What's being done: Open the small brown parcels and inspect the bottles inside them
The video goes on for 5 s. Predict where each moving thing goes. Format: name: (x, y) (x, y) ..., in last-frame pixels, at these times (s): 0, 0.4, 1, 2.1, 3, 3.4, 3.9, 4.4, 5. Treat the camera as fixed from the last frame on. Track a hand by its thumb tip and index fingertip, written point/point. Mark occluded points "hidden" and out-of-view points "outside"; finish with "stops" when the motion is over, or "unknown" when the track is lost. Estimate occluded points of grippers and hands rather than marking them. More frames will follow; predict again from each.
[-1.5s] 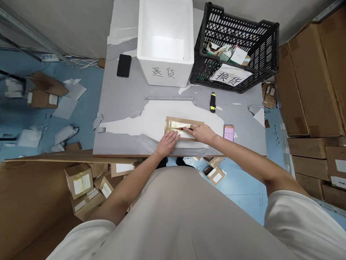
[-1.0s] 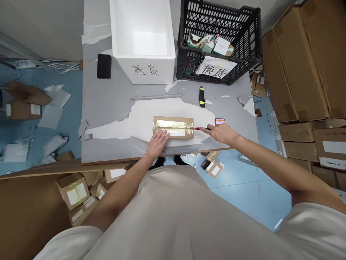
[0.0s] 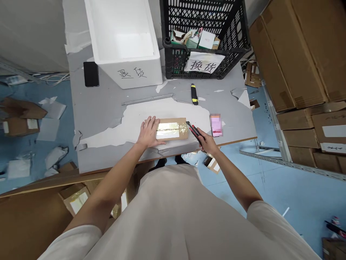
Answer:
small brown cardboard parcel: (170, 129) (170, 129) (170, 129) (165, 126) stops
red and black utility knife: (196, 133) (195, 132) (196, 142) (187, 127) (185, 131) (178, 143) (181, 111) (189, 117) (188, 128)
left hand: (166, 143)/(160, 120) (166, 141)/(159, 119) (166, 142)/(160, 120) (143, 127)/(145, 124) (151, 115)/(149, 108) (159, 109)/(159, 108) (145, 131)/(142, 132) (148, 133)/(140, 123) unknown
right hand: (198, 136)/(197, 128) (201, 137)/(197, 129) (200, 149)/(197, 140) (190, 123)/(191, 122) (188, 130)/(187, 128) (181, 144)/(183, 140) (185, 112)/(186, 110) (191, 119)/(192, 116) (190, 133)/(192, 122)

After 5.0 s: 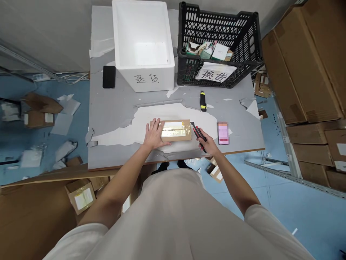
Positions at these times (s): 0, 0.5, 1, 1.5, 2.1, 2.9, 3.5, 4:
red and black utility knife: (199, 135) (198, 136) (201, 143) (205, 146) (194, 131) (175, 145) stops
right hand: (198, 139)/(200, 128) (199, 142)/(199, 129) (203, 150)/(201, 139) (207, 150)/(208, 139) (197, 139)/(197, 130) (178, 117)/(178, 116) (175, 140)/(172, 131) (176, 151)/(175, 149)

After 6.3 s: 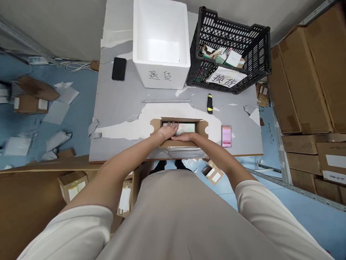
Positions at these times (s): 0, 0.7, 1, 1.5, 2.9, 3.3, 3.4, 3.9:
white packing paper: (181, 132) (178, 134) (178, 132) (176, 125) (106, 127) (118, 133) (127, 131) (124, 131)
green and white product box: (185, 127) (185, 127) (185, 127) (185, 127) (185, 127) (185, 127) (185, 127) (179, 131)
left hand: (172, 129)/(178, 125) (169, 140)/(171, 136) (171, 140)/(171, 135) (172, 130)/(174, 129) (108, 122)/(110, 118) (125, 132)/(114, 125) (126, 134)/(105, 122) (165, 145)/(163, 126)
right hand: (172, 139)/(175, 139) (182, 139)/(180, 140) (183, 138)/(181, 139) (188, 127)/(185, 127) (117, 122)/(117, 123) (129, 131)/(124, 123) (148, 126)/(144, 127) (163, 134)/(162, 129)

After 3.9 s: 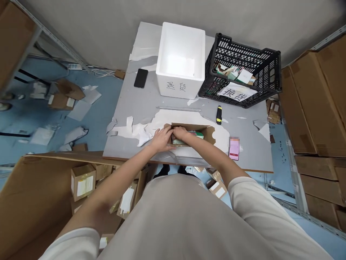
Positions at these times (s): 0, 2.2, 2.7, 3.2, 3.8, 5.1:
small brown cardboard parcel: (190, 136) (189, 136) (190, 132) (183, 117) (189, 116) (189, 116)
green and white product box: (190, 136) (190, 136) (181, 133) (212, 121) (190, 141) (191, 143)
left hand: (175, 149)/(174, 131) (173, 148)/(176, 140) (176, 142)/(174, 143) (174, 127)/(171, 128) (178, 135)/(180, 129) (184, 150)/(188, 136)
right hand: (173, 139)/(172, 134) (177, 144)/(172, 134) (185, 138)/(179, 132) (210, 135)/(218, 124) (190, 149)/(191, 142) (194, 145)/(188, 142)

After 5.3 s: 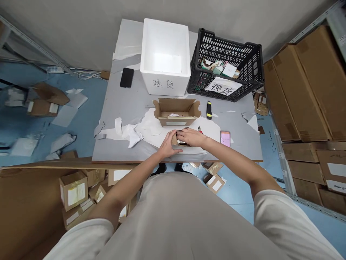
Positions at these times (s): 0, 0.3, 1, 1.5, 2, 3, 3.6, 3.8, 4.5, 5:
green and white product box: (179, 139) (176, 139) (155, 135) stops
cream bottle with metal cap: (180, 138) (183, 138) (189, 137) (190, 141) (191, 143) (193, 137) stops
left hand: (182, 151)/(176, 129) (180, 147)/(171, 126) (158, 144)/(142, 126) (169, 157)/(159, 145) (190, 160)/(185, 149) (186, 153)/(185, 145) (192, 156)/(184, 145) (188, 152)/(183, 146) (192, 154)/(182, 147) (181, 147)/(192, 148)
right hand: (181, 141)/(178, 139) (182, 142)/(176, 140) (198, 142)/(193, 134) (196, 141)/(193, 133) (195, 124)/(194, 125) (204, 120)/(201, 118) (201, 121)/(201, 117) (206, 121)/(202, 116) (200, 120)/(201, 117) (205, 118)/(201, 116)

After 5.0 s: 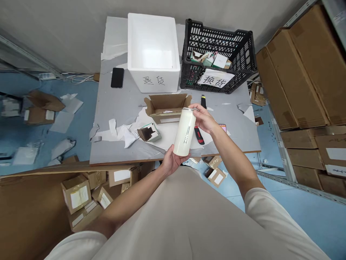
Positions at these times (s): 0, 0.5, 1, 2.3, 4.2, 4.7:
green and white product box: (149, 133) (149, 133) (146, 137) (171, 137) (233, 60) (230, 62)
cream bottle with metal cap: (184, 132) (173, 115) (146, 125) hidden hidden hidden
left hand: (173, 143)/(185, 144) (161, 150)/(159, 143) (156, 143)/(144, 126) (175, 148)/(170, 126) (168, 122)/(164, 113) (166, 123)/(159, 113)
right hand: (193, 111)/(190, 109) (180, 103)/(183, 93) (152, 128)/(157, 115) (174, 146)/(171, 138) (235, 56)/(239, 59) (234, 62)/(237, 60)

